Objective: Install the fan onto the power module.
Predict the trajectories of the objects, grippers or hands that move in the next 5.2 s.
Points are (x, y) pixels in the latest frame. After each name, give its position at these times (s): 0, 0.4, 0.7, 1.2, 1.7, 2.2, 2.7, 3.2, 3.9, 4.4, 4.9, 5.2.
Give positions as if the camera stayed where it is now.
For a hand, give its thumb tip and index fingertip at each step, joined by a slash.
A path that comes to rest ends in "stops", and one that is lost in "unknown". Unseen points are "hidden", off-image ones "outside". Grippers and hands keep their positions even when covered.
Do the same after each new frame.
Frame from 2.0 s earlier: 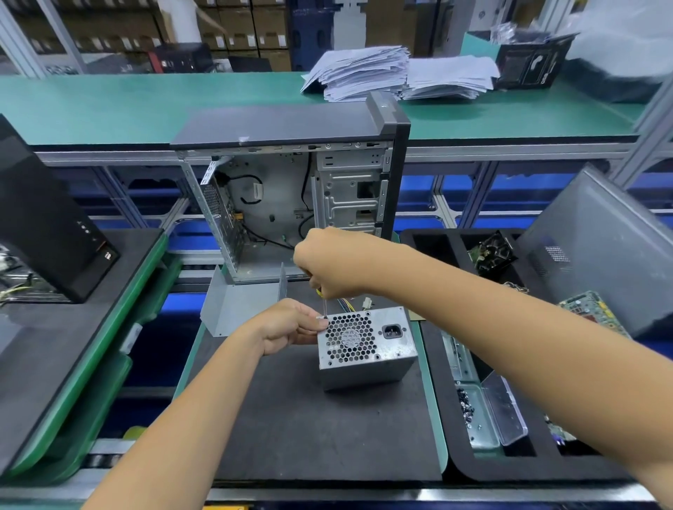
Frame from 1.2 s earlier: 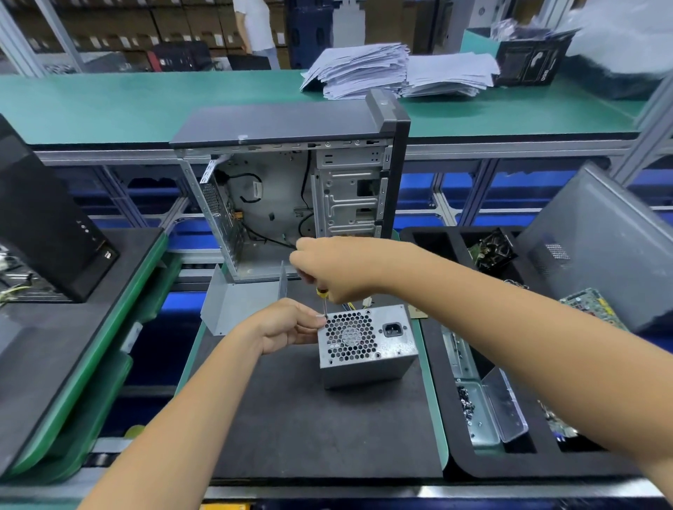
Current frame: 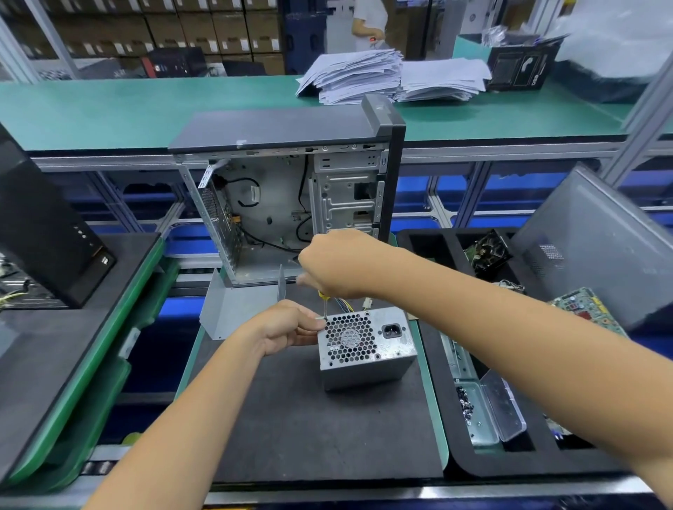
yellow and black screwdriver: (323, 293) (323, 293) (324, 291) (322, 290) (323, 287) (322, 250) (338, 242) (363, 258) (380, 261) (383, 259) (364, 221) (346, 215)
small silver screw: hidden hidden hidden hidden hidden hidden hidden hidden hidden hidden (351, 268) (336, 268)
left hand: (324, 326)/(330, 325) (323, 326)/(328, 324) (323, 326)/(327, 325) (323, 325)/(327, 325) (322, 326)/(324, 322) (331, 318)/(325, 324) (329, 293)/(329, 300) (355, 287)/(361, 288) (364, 297)/(370, 302) (366, 292)/(373, 295) (348, 272)/(352, 269) (335, 274)/(337, 268)
right hand: (301, 271)/(324, 268) (299, 269)/(322, 265) (314, 276)/(328, 271) (322, 273)/(319, 273) (317, 273)/(327, 269) (321, 245)/(335, 237) (333, 241)/(347, 233) (352, 249)/(368, 250) (372, 253)/(380, 254) (374, 252)/(382, 252) (354, 205)/(370, 215) (333, 198)/(349, 206)

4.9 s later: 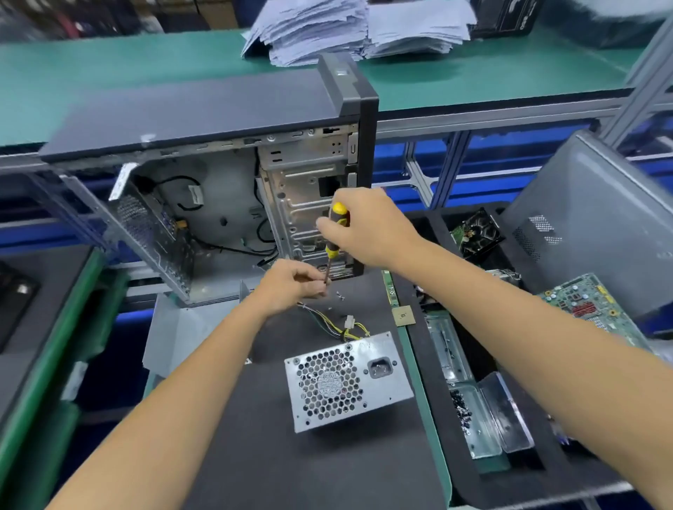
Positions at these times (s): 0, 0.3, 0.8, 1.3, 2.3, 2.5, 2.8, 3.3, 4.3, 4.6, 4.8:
yellow and black screwdriver: (334, 234) (308, 234) (307, 250) (313, 265) (343, 314) (348, 315) (353, 319) (354, 338) (351, 334) (350, 342) (347, 336)
small silver screw: (325, 283) (305, 291) (306, 301) (319, 319) (353, 359) (353, 363) (353, 361) (353, 357) (351, 353) stops
left hand: (321, 288)/(326, 285) (304, 298)/(307, 291) (305, 310)/(307, 303) (320, 323)/(323, 320) (350, 354)/(350, 343) (347, 357)/(355, 345) (342, 349)/(356, 348) (344, 350)/(354, 343) (340, 346)/(353, 344) (340, 344)/(346, 335) (340, 342)/(345, 333)
right hand: (319, 215)/(341, 227) (288, 213)/(312, 220) (284, 229)/(310, 235) (291, 248)/(322, 244) (328, 309)/(349, 302) (334, 313)/(353, 309) (337, 319)/(353, 311) (326, 307)/(343, 306) (333, 299)/(340, 296) (327, 306)/(337, 304) (334, 324)/(333, 303)

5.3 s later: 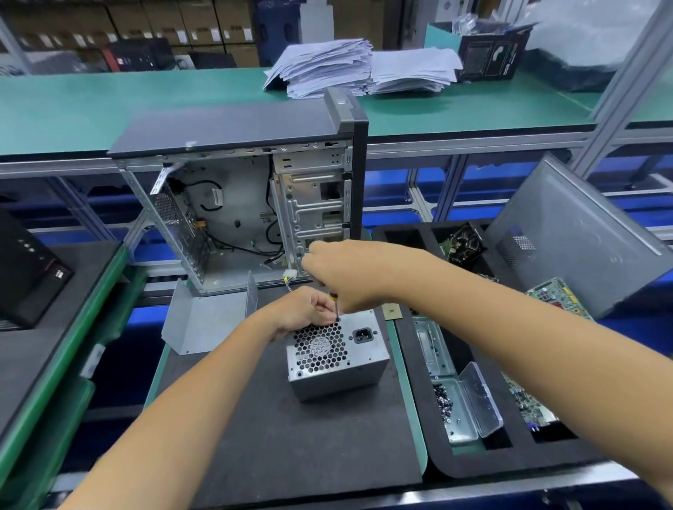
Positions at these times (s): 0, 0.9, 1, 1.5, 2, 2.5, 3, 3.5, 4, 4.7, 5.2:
right hand: (326, 297)/(322, 278) (323, 278)/(325, 268) (333, 290)/(325, 276) (338, 285)/(331, 273) (334, 280)/(329, 274) (325, 275)/(336, 271) (332, 274)/(339, 268) (319, 282)/(337, 268) (311, 268)/(334, 265) (342, 279)/(337, 269) (330, 277)/(338, 266)

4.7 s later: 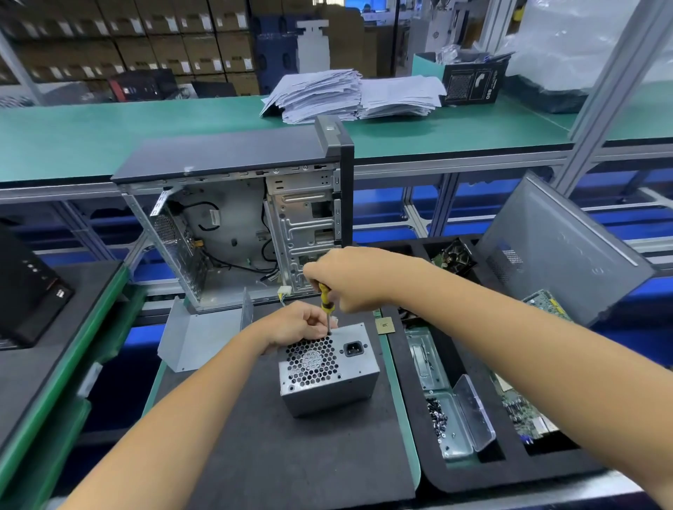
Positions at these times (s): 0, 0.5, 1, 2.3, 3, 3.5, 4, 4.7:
yellow and black screwdriver: (326, 297) (326, 299) (334, 304) (331, 304) (338, 269) (349, 287) (354, 295) (306, 283)
left hand: (321, 333)/(329, 332) (324, 335)/(331, 332) (327, 339)/(327, 338) (329, 338)/(327, 340) (332, 318)/(328, 323) (330, 315)/(333, 316) (326, 316)/(325, 318) (301, 303)/(302, 308)
right hand: (330, 292)/(324, 283) (318, 291)/(325, 281) (330, 286)/(340, 280) (310, 280)/(334, 276) (327, 260)/(336, 258) (343, 278)/(353, 279) (352, 282)/(360, 281) (305, 265)/(308, 264)

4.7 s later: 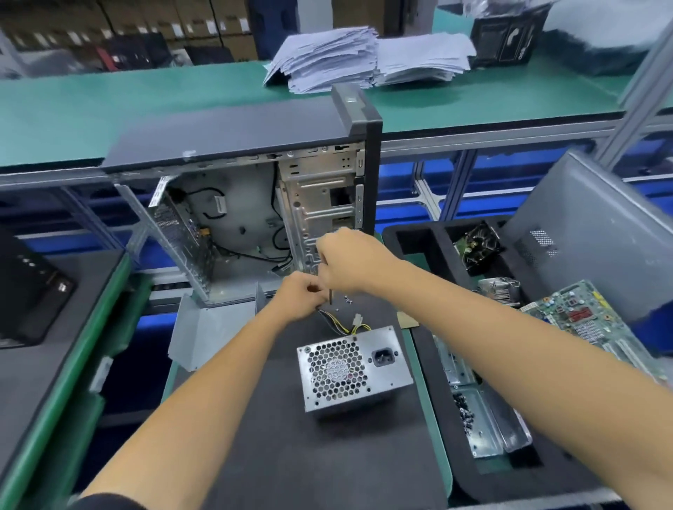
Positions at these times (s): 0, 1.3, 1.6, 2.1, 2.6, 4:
yellow and black screwdriver: (329, 284) (307, 393) (300, 393) (304, 421) (311, 413) (310, 414)
left hand: (320, 300)/(323, 306) (320, 396)/(311, 404) (321, 400)/(310, 403) (320, 413)/(310, 397) (320, 412)/(296, 424) (307, 403)/(288, 412)
right hand: (327, 263)/(331, 262) (297, 349)/(317, 362) (286, 366)/(304, 362) (287, 387)/(306, 388) (292, 377)/(312, 377) (282, 374)/(308, 379)

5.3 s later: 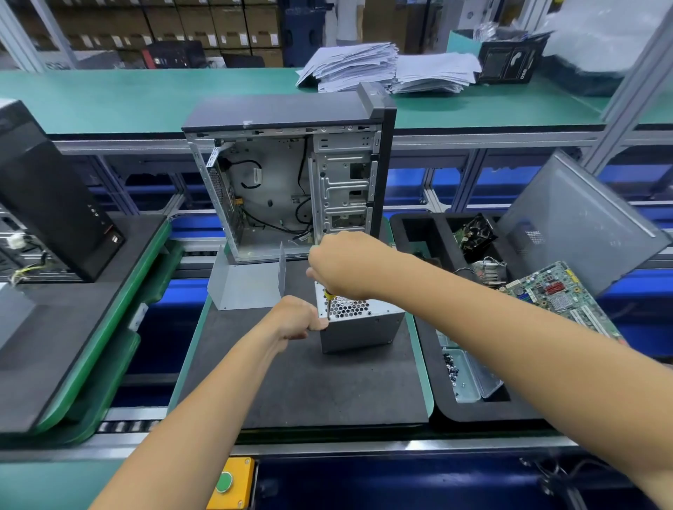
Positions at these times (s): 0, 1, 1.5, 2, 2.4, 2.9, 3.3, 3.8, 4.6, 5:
yellow and black screwdriver: (329, 293) (326, 244) (347, 228) (366, 229) (370, 236) (369, 239) (367, 218) (333, 198) (360, 261) (371, 271)
small silver screw: hidden hidden hidden hidden hidden hidden hidden (326, 246) (365, 307) (373, 309)
left hand: (321, 325)/(306, 316) (331, 321)/(319, 320) (314, 258)/(317, 263) (346, 266)/(349, 268) (360, 280)/(369, 280) (356, 279)/(362, 283) (350, 249)/(356, 246) (331, 253)/(328, 249) (370, 311)/(363, 309) (375, 316)/(367, 313)
right hand: (312, 265)/(334, 267) (320, 236)/(339, 231) (339, 217)/(352, 217) (362, 222)/(370, 222) (370, 233)/(377, 230) (368, 237)/(375, 232) (362, 213)/(370, 213) (325, 189)/(337, 190) (355, 256)/(367, 248) (366, 268)/(374, 262)

